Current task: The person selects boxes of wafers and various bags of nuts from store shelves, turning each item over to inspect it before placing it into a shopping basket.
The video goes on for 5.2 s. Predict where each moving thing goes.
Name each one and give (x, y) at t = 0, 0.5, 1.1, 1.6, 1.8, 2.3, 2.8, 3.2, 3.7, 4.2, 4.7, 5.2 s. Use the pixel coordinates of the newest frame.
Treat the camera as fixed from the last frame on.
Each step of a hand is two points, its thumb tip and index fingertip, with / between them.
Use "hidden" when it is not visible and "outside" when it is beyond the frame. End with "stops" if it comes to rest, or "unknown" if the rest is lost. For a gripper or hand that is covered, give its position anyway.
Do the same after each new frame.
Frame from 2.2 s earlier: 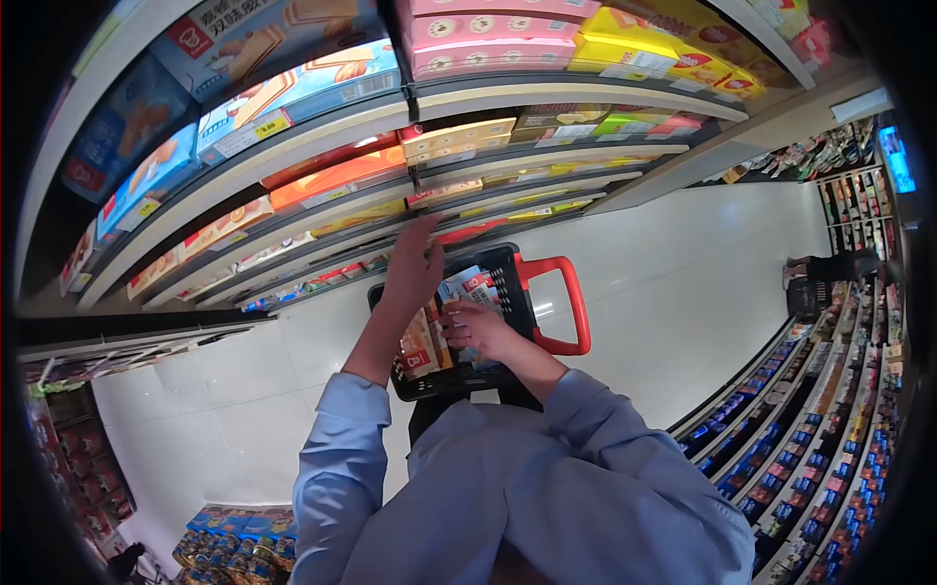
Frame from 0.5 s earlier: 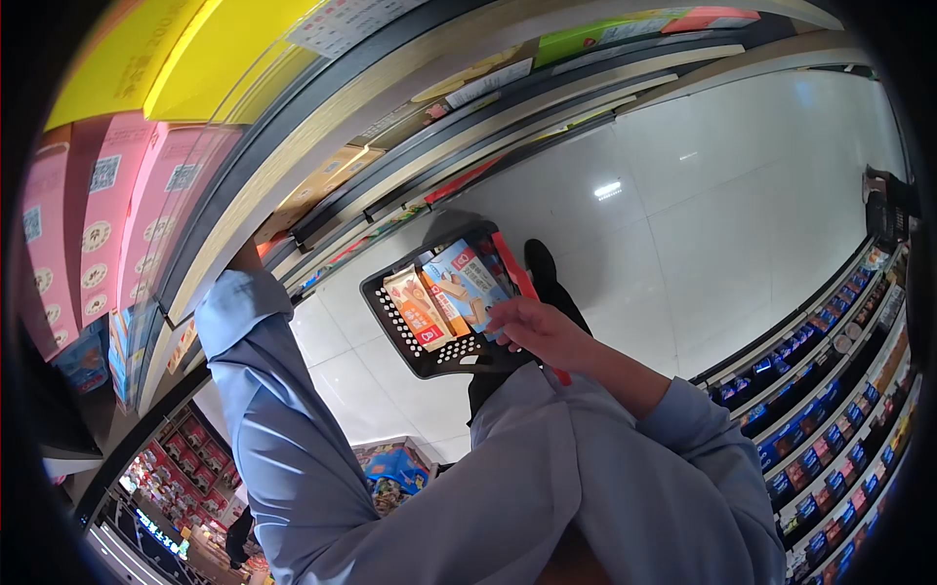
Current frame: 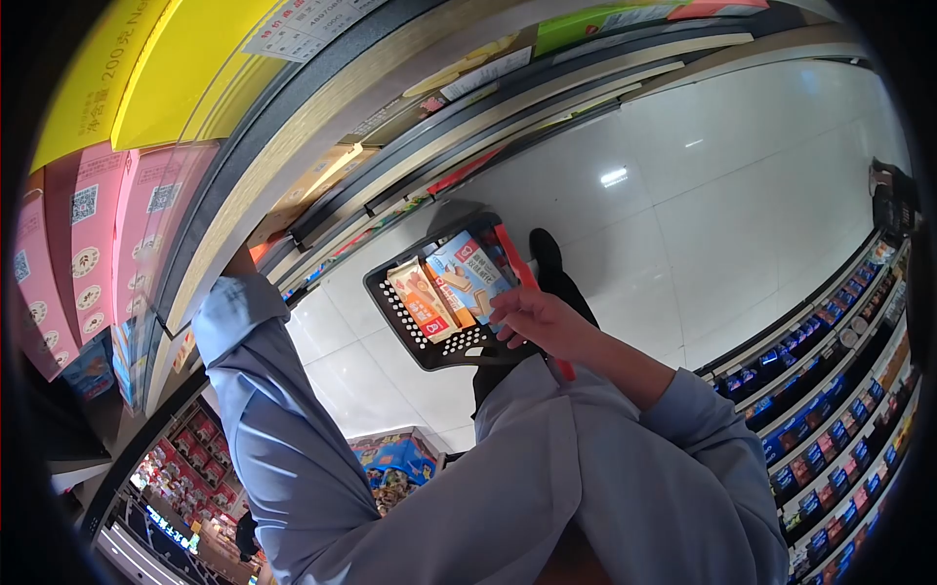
beige biscuit box: hidden hidden hidden hidden hidden hidden (267, 222) (263, 245) (269, 250) (273, 231) (280, 207) (273, 215)
right hand: (509, 318)/(494, 309) (510, 314)/(495, 306) (511, 313)/(494, 305) (512, 316)/(496, 307) (491, 325)/(476, 304) (317, 250)/(286, 225) (319, 250)/(290, 232) (318, 264)/(303, 251) (346, 165)/(348, 132) (303, 184)/(320, 154) (308, 184)/(335, 150) (302, 192)/(325, 158)

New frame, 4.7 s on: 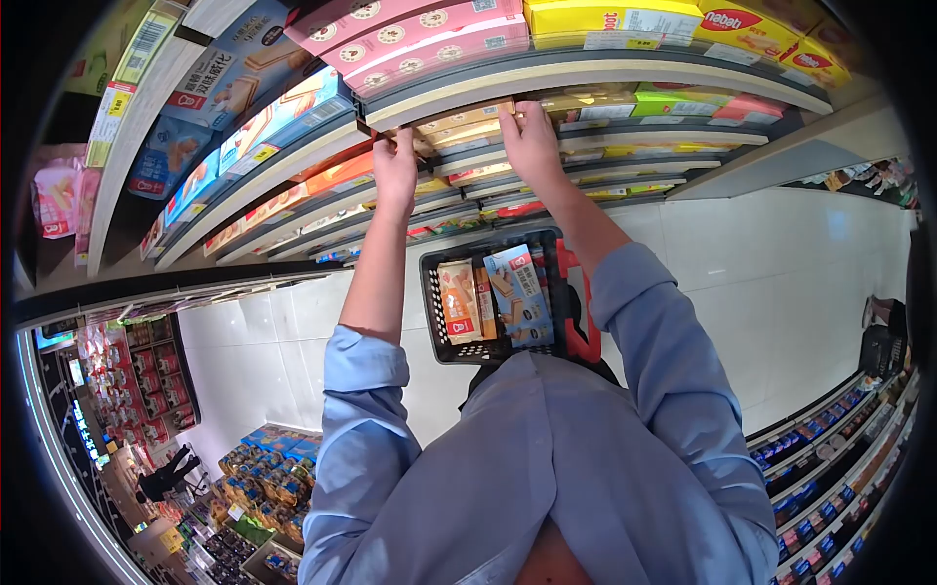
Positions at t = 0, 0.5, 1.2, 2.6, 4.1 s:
left hand: (404, 126)/(407, 141) (396, 126)/(403, 139) (391, 118)/(408, 129) (396, 120)/(415, 139) (444, 380)/(437, 375)
right hand: (502, 112)/(519, 107) (499, 113)/(517, 105) (504, 120)/(514, 110) (609, 85)/(612, 93) (564, 347)/(560, 336)

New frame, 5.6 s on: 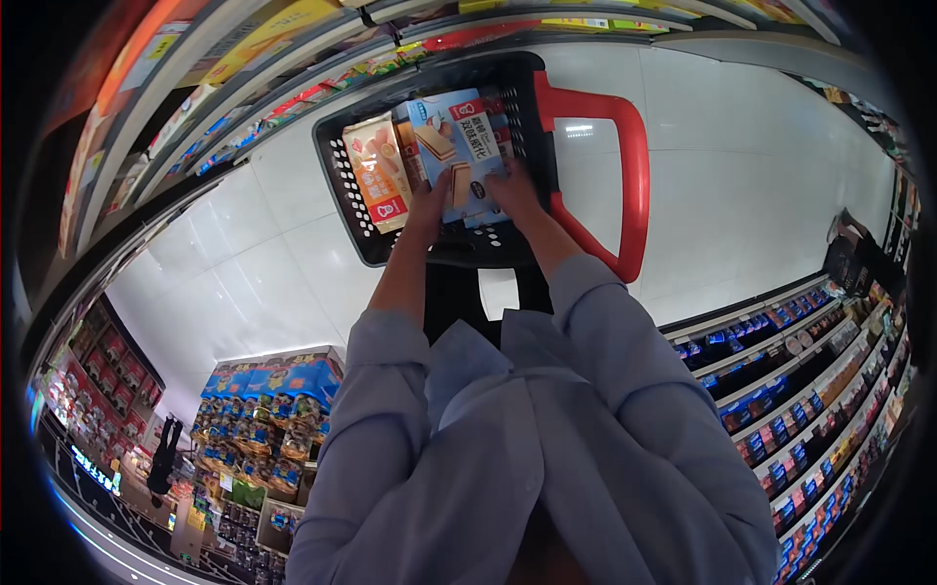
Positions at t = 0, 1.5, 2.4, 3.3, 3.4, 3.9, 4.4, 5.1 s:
light blue wafer box: (460, 152) outside outside hidden hidden hidden hidden hidden
left hand: (449, 174)/(451, 176) outside/(559, 575) (239, 555)/(217, 532) unknown
right hand: (486, 179)/(502, 157) (678, 583)/(705, 567) outside unknown

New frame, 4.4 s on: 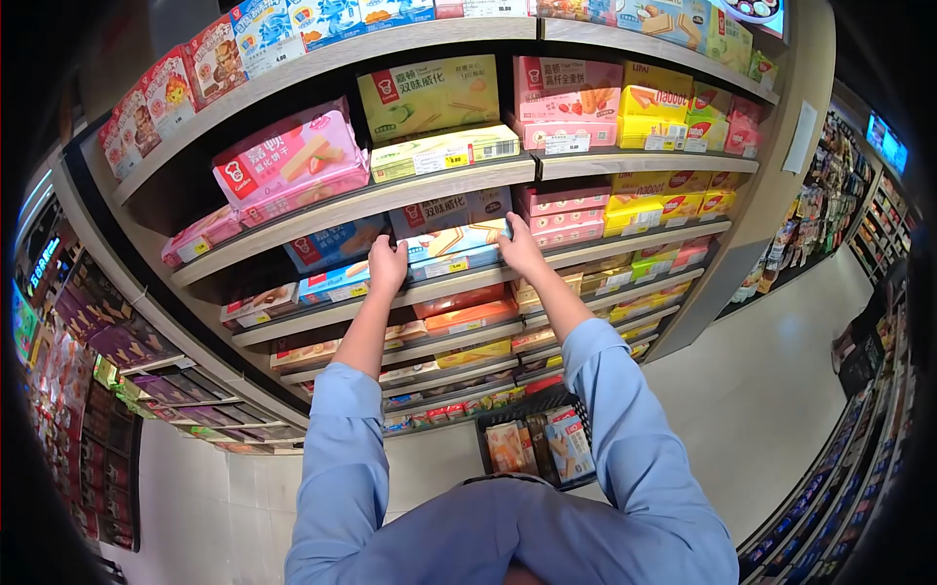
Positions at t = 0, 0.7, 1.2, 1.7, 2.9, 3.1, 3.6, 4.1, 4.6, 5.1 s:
light blue wafer box: (570, 445) (570, 445) (570, 445) (567, 444) (532, 439) (521, 440) (544, 419) (548, 366) (479, 282) (459, 232)
left hand: (406, 242)/(393, 244) (406, 242)/(392, 240) (462, 370)/(453, 348) (546, 458)/(540, 455) (533, 438)/(534, 440) (526, 446)/(528, 444) (485, 446)/(488, 434) (501, 398)/(497, 389) (441, 319)/(433, 310) (413, 253)/(403, 243)
right hand: (499, 233)/(511, 212) (506, 231)/(513, 216) (554, 363)/(555, 352) (583, 450)/(587, 446) (572, 440)/(569, 442) (560, 442)/(555, 440) (604, 417)/(595, 411) (622, 355)/(611, 345) (551, 278)/(550, 254) (514, 223)/(520, 205)

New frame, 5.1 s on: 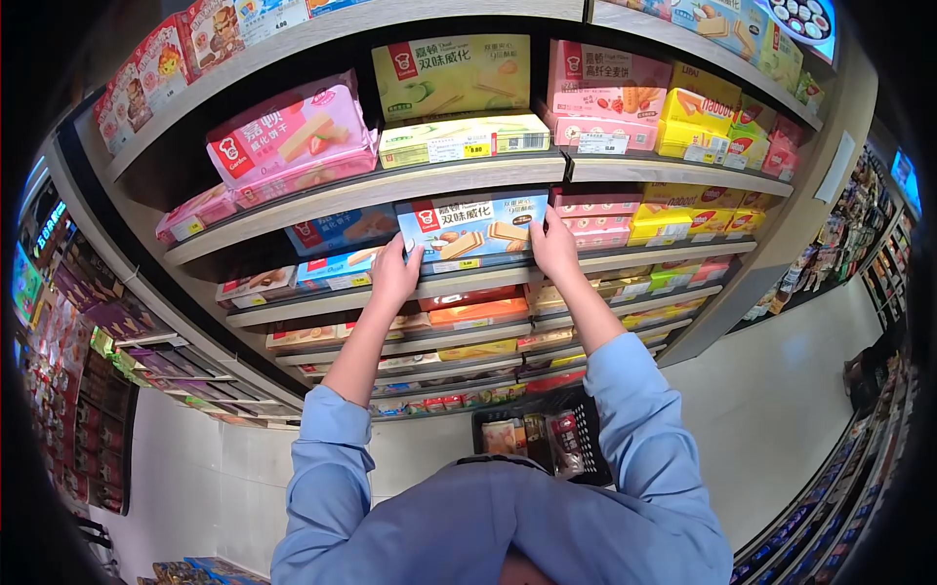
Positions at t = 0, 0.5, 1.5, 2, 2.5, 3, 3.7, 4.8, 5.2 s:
brown chocolate wafer pack: (565, 442) (565, 442) (565, 442) (565, 442) (565, 442) (561, 438) (560, 443) (551, 416) (510, 414)
left hand: (420, 248)/(410, 235) (419, 247)/(406, 237) (474, 349)/(459, 327) (423, 232)/(406, 217) (531, 443)/(527, 429) (551, 462)/(545, 462) (565, 453)/(560, 453) (536, 429)/(537, 417) (483, 435)/(491, 422)
right hand: (534, 224)/(544, 204) (523, 236)/(545, 212) (582, 464)/(581, 465) (582, 469)/(582, 471) (575, 463)/(574, 464) (563, 451)/(561, 439) (564, 446)/(571, 448) (618, 406)/(602, 396) (568, 431)/(560, 411)

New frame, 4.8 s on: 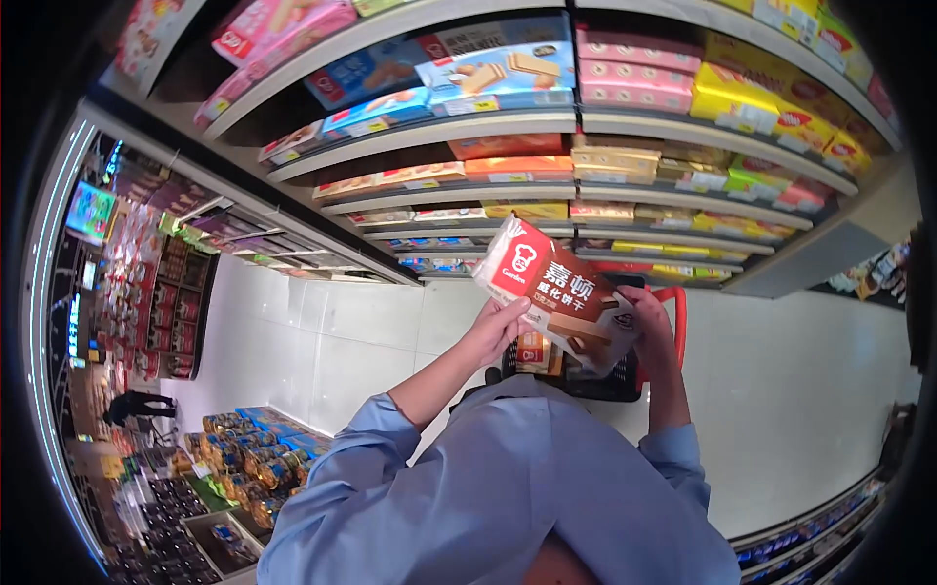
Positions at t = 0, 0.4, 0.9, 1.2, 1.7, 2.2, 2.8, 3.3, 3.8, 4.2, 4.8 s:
brown chocolate wafer pack: (559, 294) (500, 279) (312, 170) (268, 135) (267, 134) (261, 137) (281, 130) stops
orange wafer pack: (531, 348) (531, 348) (531, 348) (531, 348) (531, 348) (531, 348) (531, 348) (531, 348) (531, 348) (535, 328) (544, 345)
left hand: (524, 300)/(535, 288) (459, 292)/(476, 280) (281, 195)/(281, 182) (246, 152)/(242, 146) (253, 149)/(236, 146) (288, 185)/(266, 165) (276, 120)/(269, 131) (279, 142)/(265, 126) (528, 351)/(527, 341) (535, 331)/(532, 332) (529, 344)/(526, 340)
right hand: (636, 306)/(623, 287) (560, 314)/(562, 289) (343, 172)/(356, 148) (287, 124)/(302, 113) (290, 118)/(308, 121) (353, 194)/(360, 189) (435, 272)/(441, 267) (477, 314)/(485, 312) (574, 353)/(577, 357) (540, 349)/(549, 347) (545, 352)/(559, 356)

